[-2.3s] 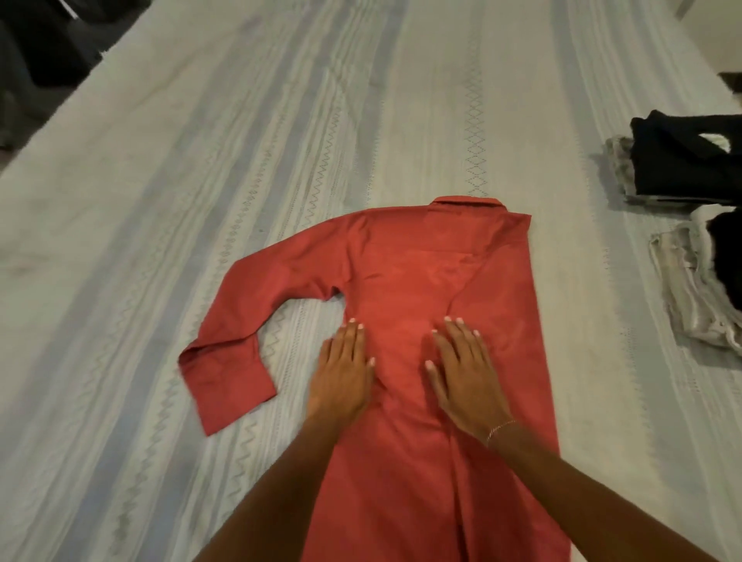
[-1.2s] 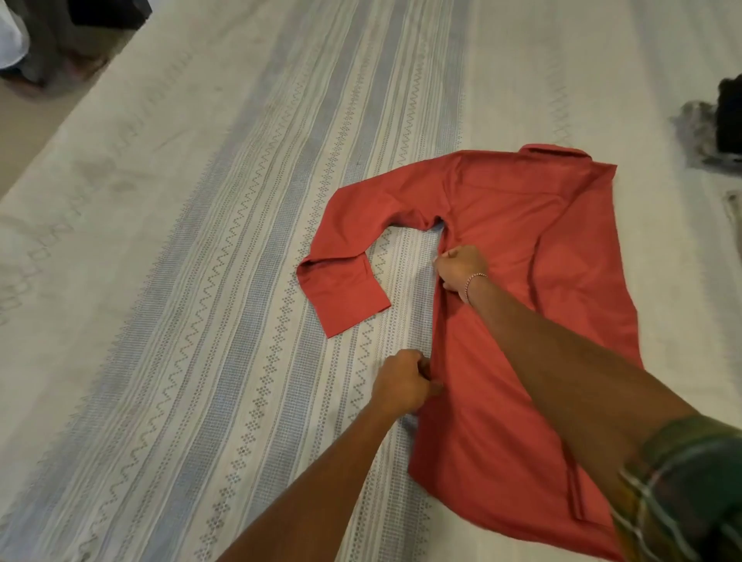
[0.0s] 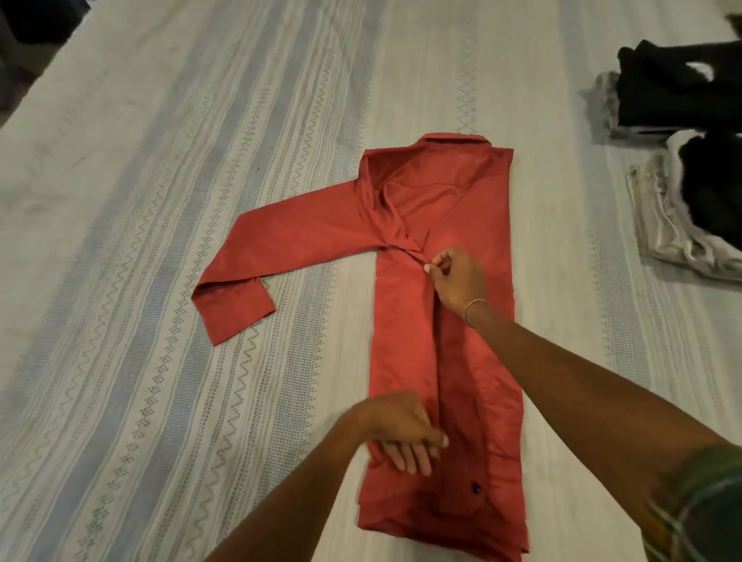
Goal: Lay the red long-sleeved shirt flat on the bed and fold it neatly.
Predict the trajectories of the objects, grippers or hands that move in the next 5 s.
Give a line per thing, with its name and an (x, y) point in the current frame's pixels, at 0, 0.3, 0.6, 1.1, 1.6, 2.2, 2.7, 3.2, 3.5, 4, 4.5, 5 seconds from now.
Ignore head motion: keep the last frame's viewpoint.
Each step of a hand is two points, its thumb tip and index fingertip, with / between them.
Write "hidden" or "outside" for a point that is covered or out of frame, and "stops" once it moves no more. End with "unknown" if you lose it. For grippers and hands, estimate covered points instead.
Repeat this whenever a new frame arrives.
red long-sleeved shirt: (441, 319) (446, 317) (443, 316) (441, 328) (439, 326) (434, 272) (433, 255) (440, 262) (445, 268) (446, 257) stops
left hand: (444, 439)/(429, 455) (409, 391)/(399, 352) (388, 441)/(369, 406) (399, 520)/(395, 510) (363, 408)/(339, 415) (291, 233)/(268, 209) (335, 194)/(336, 198) (373, 169)/(383, 174) (398, 193)/(396, 182) (395, 185)/(391, 192) (390, 190)/(387, 200) (388, 187)/(386, 200)
right hand: (430, 267)/(435, 268) (405, 326)/(394, 302) (393, 352)/(396, 315) (379, 464)/(379, 411) (376, 399)/(384, 357) (376, 289)/(383, 238) (366, 250)/(375, 243) (481, 164)/(471, 163) (519, 169)/(513, 173) (429, 150)/(432, 139) (397, 136)/(400, 141) (397, 148)/(400, 143)

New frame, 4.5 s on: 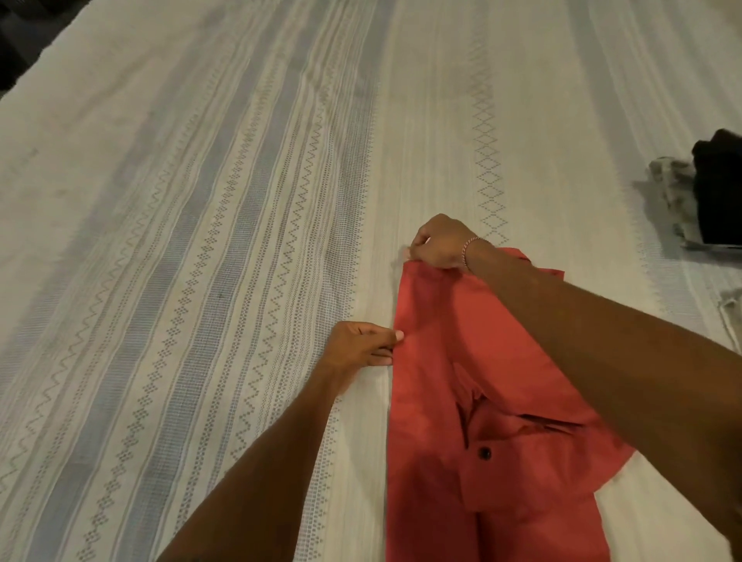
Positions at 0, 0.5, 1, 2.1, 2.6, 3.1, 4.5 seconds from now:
red long-sleeved shirt: (487, 429) (486, 427) (485, 422) (487, 452) (497, 483) (504, 552) outside
left hand: (402, 334)/(398, 340) (400, 330)/(396, 339) (397, 334)/(396, 340) (394, 333)/(382, 342) (517, 492)/(523, 509) (493, 487)/(510, 520) outside
right hand: (409, 254)/(413, 258) (410, 277)/(414, 267) (397, 300)/(402, 265) (475, 457)/(557, 465) (563, 483)/(558, 502) outside/(497, 553) outside

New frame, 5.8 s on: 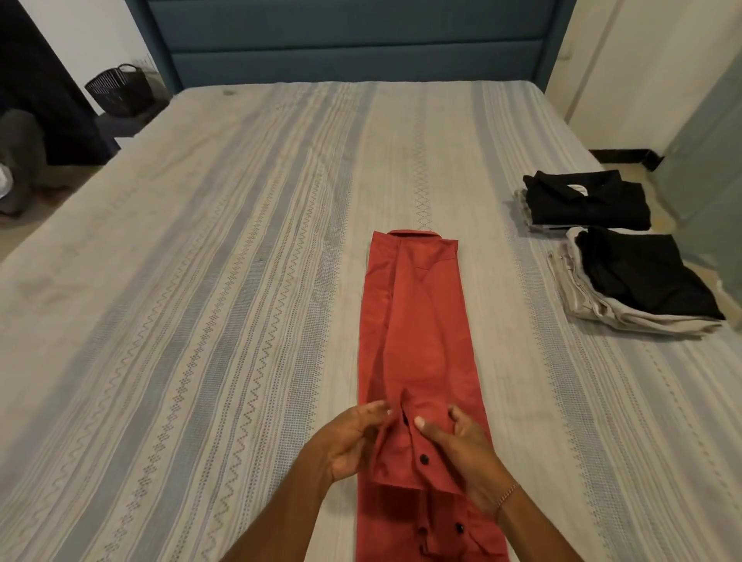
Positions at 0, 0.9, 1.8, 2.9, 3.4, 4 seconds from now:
left hand: (401, 411)/(411, 410) (396, 472)/(365, 465) (382, 288)/(385, 269) (392, 266)/(374, 242) (394, 258)/(373, 239) (407, 401)/(403, 371)
right hand: (414, 420)/(419, 407) (413, 481)/(421, 456) (394, 307)/(394, 282) (427, 261)/(442, 246) (423, 260)/(437, 245) (417, 415)/(420, 379)

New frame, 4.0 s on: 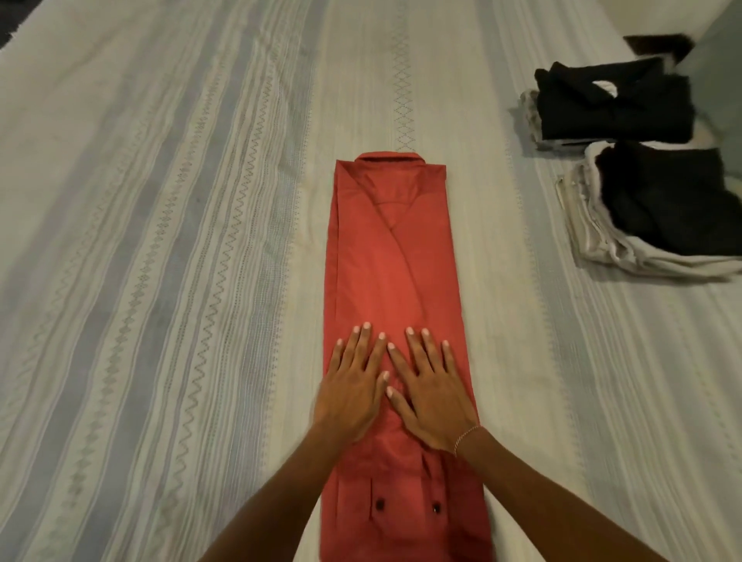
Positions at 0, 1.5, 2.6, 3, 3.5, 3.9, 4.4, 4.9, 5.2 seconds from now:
red long-sleeved shirt: (398, 336) (398, 274) (397, 270) (396, 276) (398, 341) (403, 322) (401, 287) (398, 295) (398, 295)
left hand: (381, 369)/(377, 334) (325, 265)/(337, 280) (329, 350)/(320, 370) (326, 374)/(324, 388) (308, 442)/(317, 434) (317, 323)/(317, 327) (333, 209)/(333, 222) (388, 254)/(377, 226) (388, 274)/(376, 240)
right hand: (392, 386)/(396, 343) (466, 258)/(452, 272) (456, 349)/(461, 369) (462, 368)/(480, 367) (497, 453)/(489, 465) (495, 349)/(494, 345) (463, 206)/(462, 221) (408, 247)/(419, 225) (397, 270)/(414, 241)

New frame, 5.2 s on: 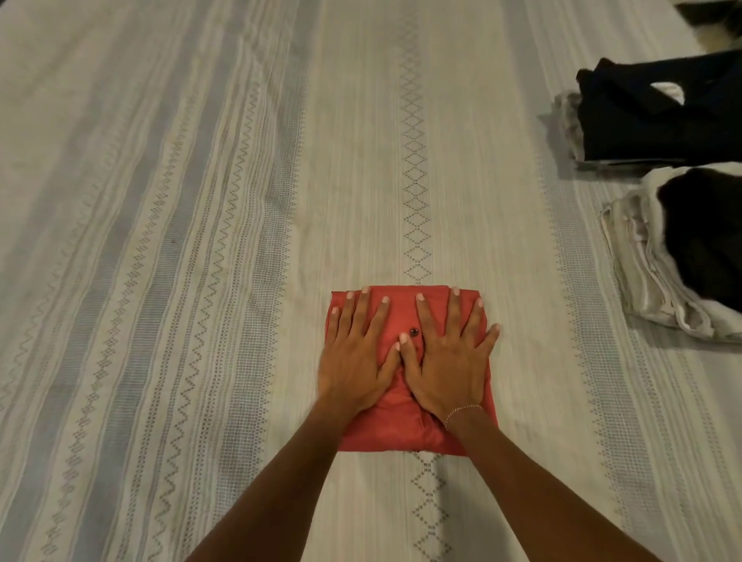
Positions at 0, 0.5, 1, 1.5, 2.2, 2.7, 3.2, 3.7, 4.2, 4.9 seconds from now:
red long-sleeved shirt: (409, 367) (409, 367) (407, 377) (366, 387) (413, 491) (416, 478) (417, 485) (620, 531) outside outside
left hand: (396, 342)/(381, 298) (393, 406)/(376, 355) (350, 348)/(324, 355) (302, 338)/(335, 350) (335, 440)/(324, 443) (346, 373)/(352, 369) (342, 415)/(343, 442) (492, 444)/(502, 460) (726, 422)/(707, 429) outside
right hand: (406, 337)/(428, 298) (398, 409)/(428, 351) (386, 386)/(428, 347) (357, 361)/(350, 370) (502, 459)/(509, 453) (506, 412)/(509, 418) (487, 460)/(488, 458) (737, 504)/(719, 503) outside outside

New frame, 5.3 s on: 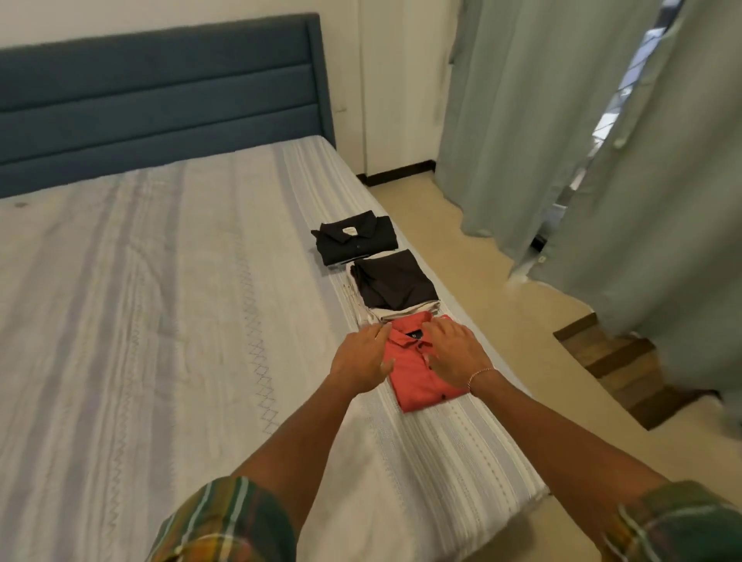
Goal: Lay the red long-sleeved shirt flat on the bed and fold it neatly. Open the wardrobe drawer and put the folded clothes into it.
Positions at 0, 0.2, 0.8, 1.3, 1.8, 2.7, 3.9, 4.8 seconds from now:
left hand: (395, 357)/(389, 321) (402, 374)/(394, 331) (580, 541)/(591, 464) outside outside unknown
right hand: (429, 352)/(424, 330) (444, 371)/(440, 336) (623, 552)/(662, 495) outside unknown

